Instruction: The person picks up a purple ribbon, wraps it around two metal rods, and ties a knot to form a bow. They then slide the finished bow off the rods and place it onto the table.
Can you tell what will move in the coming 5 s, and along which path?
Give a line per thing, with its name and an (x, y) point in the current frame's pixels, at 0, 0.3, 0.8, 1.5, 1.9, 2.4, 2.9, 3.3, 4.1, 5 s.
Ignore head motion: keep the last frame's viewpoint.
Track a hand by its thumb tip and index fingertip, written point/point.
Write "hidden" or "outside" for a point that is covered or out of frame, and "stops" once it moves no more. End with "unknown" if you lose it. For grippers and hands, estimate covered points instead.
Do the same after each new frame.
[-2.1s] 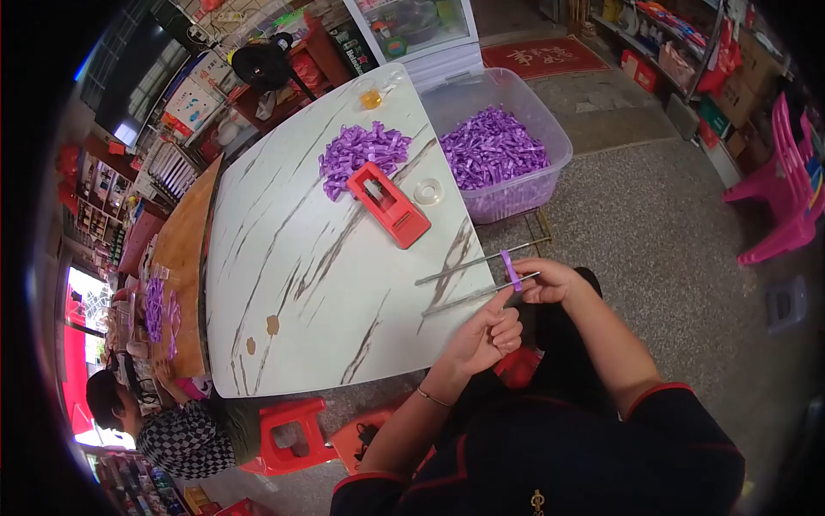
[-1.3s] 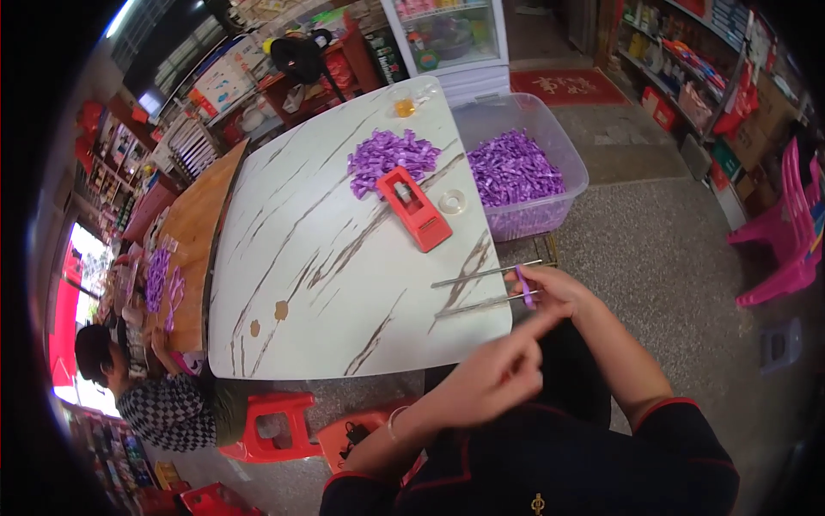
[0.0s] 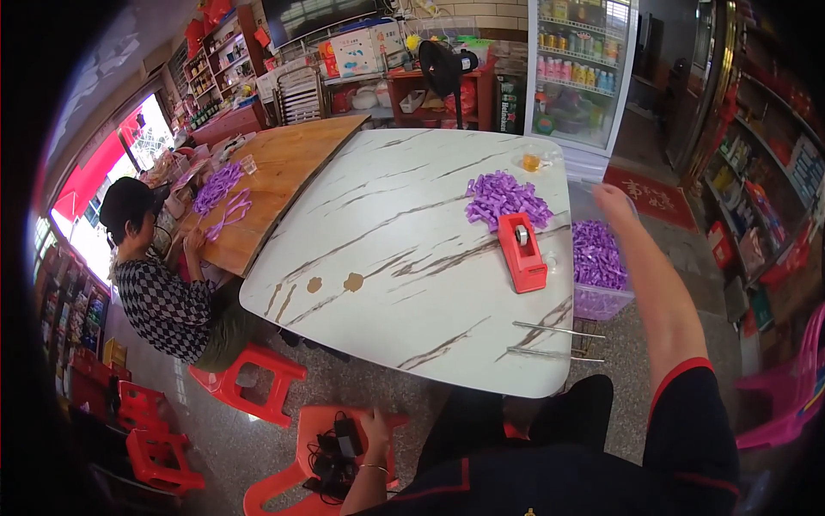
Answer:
left hand: (379, 404)/(384, 419) (403, 449)/(400, 448) (436, 425)/(440, 413) (436, 440)/(432, 429) (437, 432)/(434, 429) (488, 427)/(484, 399) (374, 370)/(371, 372) (308, 295)/(304, 275) (274, 226)/(285, 187) (415, 166)/(410, 145)
right hand: (586, 186)/(584, 190) (666, 328)/(666, 326) (611, 399)/(611, 403) (609, 399)/(607, 403) (591, 407)/(613, 393) (564, 433)/(572, 414) (610, 414)/(611, 412) (594, 457)/(591, 461) (582, 404)/(592, 394) (586, 405)/(595, 394)

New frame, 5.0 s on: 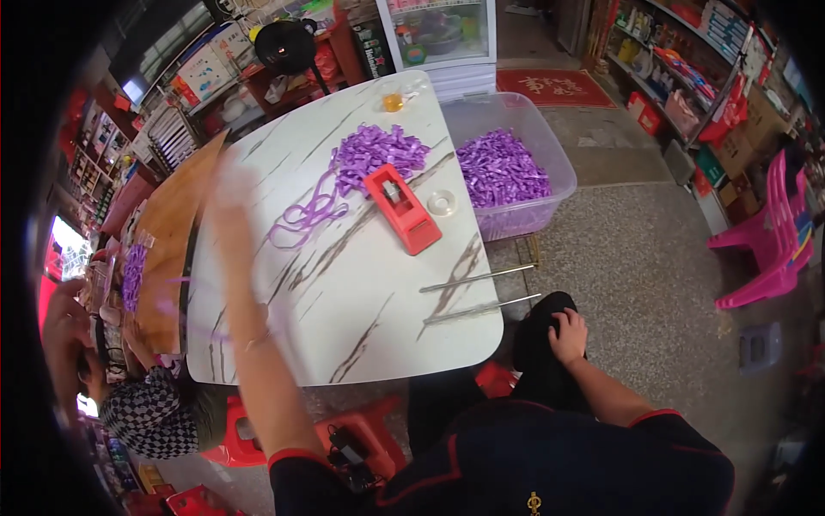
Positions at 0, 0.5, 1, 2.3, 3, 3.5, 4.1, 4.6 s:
purple ribbon: hidden (278, 304) (286, 304) (549, 311) (555, 298) (574, 300) (553, 300) (545, 307)
bunch of loose purple ribbons: (307, 217) (332, 238) (352, 267) (352, 267) (352, 267) (351, 277) (371, 256) (378, 274)
left hand: (236, 186)/(225, 166) (370, 257)/(339, 237) (272, 265)/(257, 249) (524, 321)/(533, 295) (505, 334)/(516, 324) (406, 289)/(373, 257) (402, 241)/(373, 215) (430, 271)/(428, 263)
right hand: (552, 329)/(557, 315) (556, 329)/(560, 315) (556, 328)/(561, 314) (563, 320)/(556, 309) (606, 292)/(603, 276) (598, 297)/(598, 283) (573, 278)/(571, 278) (572, 287)/(573, 284)

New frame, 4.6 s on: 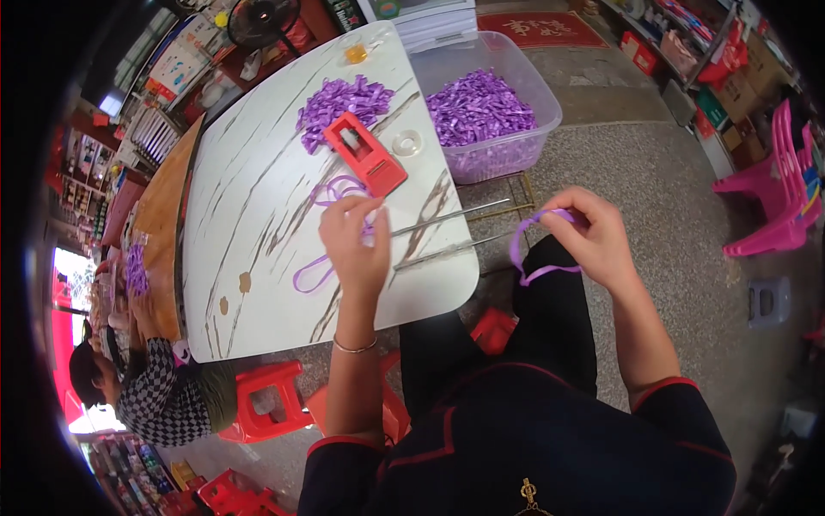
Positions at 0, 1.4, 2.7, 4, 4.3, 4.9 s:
purple ribbon: (522, 245) (542, 291) (521, 254) (525, 260) (535, 270) (497, 296)
bunch of loose purple ribbons: (335, 226) (341, 200) stops
left hand: (390, 216)/(386, 207) (526, 269)/(533, 267) (502, 197)/(513, 197) (435, 245)/(438, 260) (437, 282)/(438, 295) (484, 294)/(483, 305)
right hand: (548, 220)/(551, 217) (547, 249)/(552, 245) (529, 324)/(536, 310) (599, 279)/(598, 259) (600, 278)/(618, 232) (534, 283)/(524, 266)

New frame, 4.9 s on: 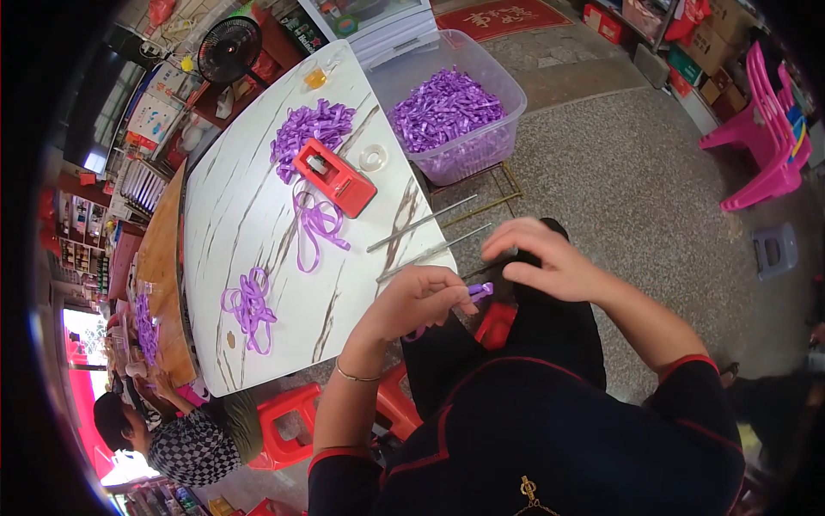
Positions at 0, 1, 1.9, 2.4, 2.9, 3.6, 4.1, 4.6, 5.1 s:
purple ribbon: (474, 293) (480, 191) (465, 225) (490, 266) (500, 297) (501, 298) (481, 246) (439, 182) (475, 242)
left hand: (461, 292)/(462, 304) (436, 197)/(435, 193) (458, 206)/(451, 207) (456, 202)/(451, 207) (453, 197)/(446, 203) (451, 197)/(439, 202) (454, 202)/(446, 209) (439, 203)/(437, 209) (453, 211)/(449, 208)
right hand: (508, 274)/(496, 259) (482, 207)/(477, 216) (468, 225)/(464, 230) (515, 337)/(515, 341) (535, 395)/(540, 390) (539, 393)/(543, 392) (544, 314)/(499, 280) (406, 116)/(400, 128) (499, 276)/(494, 281)

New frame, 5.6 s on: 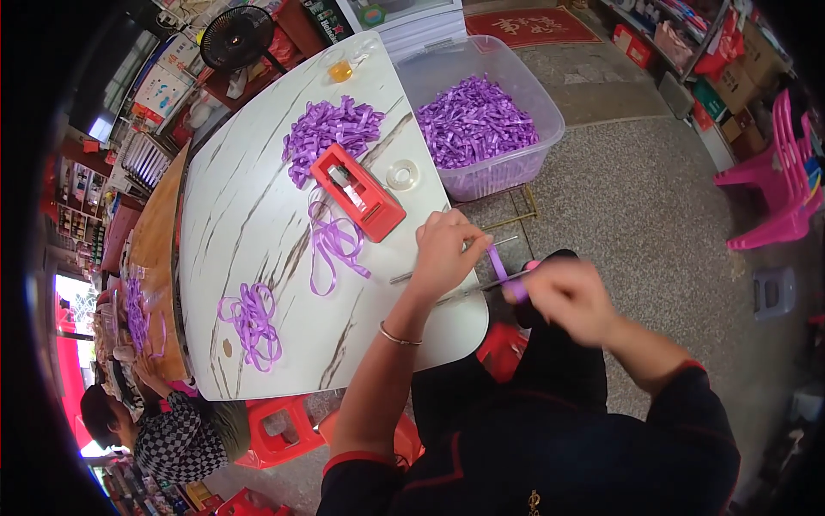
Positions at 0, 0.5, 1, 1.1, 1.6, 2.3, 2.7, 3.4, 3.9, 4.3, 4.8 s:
left hand: (485, 241)/(480, 241) (486, 240)/(480, 240) (490, 243)/(480, 241) (490, 241)/(481, 239) (494, 296)/(503, 294) (490, 308)/(506, 285) (489, 309)/(506, 285) stops
right hand: (531, 291)/(516, 295) (501, 251)/(493, 256) (507, 281)/(503, 284) (506, 282)/(502, 286) (509, 281)/(506, 290) (355, 191)/(363, 197) (365, 210)/(375, 218) (461, 236)/(466, 234) (503, 265)/(506, 251) (503, 262)/(513, 235) (508, 238)/(497, 246)

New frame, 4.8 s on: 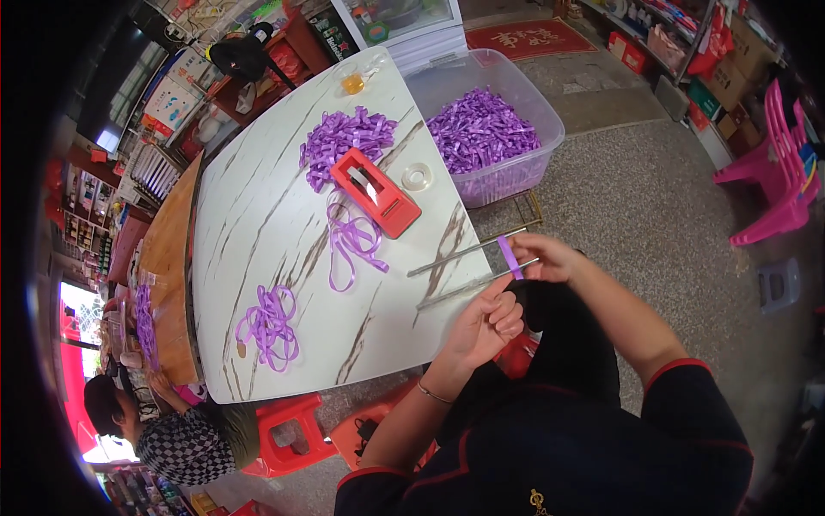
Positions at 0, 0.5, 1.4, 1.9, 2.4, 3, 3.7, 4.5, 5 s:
purple ribbon: (509, 258) (507, 258) (507, 259) (508, 259) (507, 259) (504, 249) (508, 259) (517, 258) (549, 280)
left hand: (497, 302)/(516, 272) (497, 302)/(519, 272) (494, 303)/(517, 274) (496, 305)/(517, 272) (496, 302)/(518, 270) (499, 304)/(515, 274) (496, 304)/(514, 273) (502, 295)/(524, 279) (523, 282)/(531, 254)
right hand: (514, 235)/(504, 244) (498, 259)/(491, 262) (516, 247)/(519, 255) (512, 250)/(507, 258) (491, 251)/(491, 264) (494, 259)/(514, 251) (504, 251)/(505, 258) (517, 236)/(505, 249) (537, 268)/(506, 255)

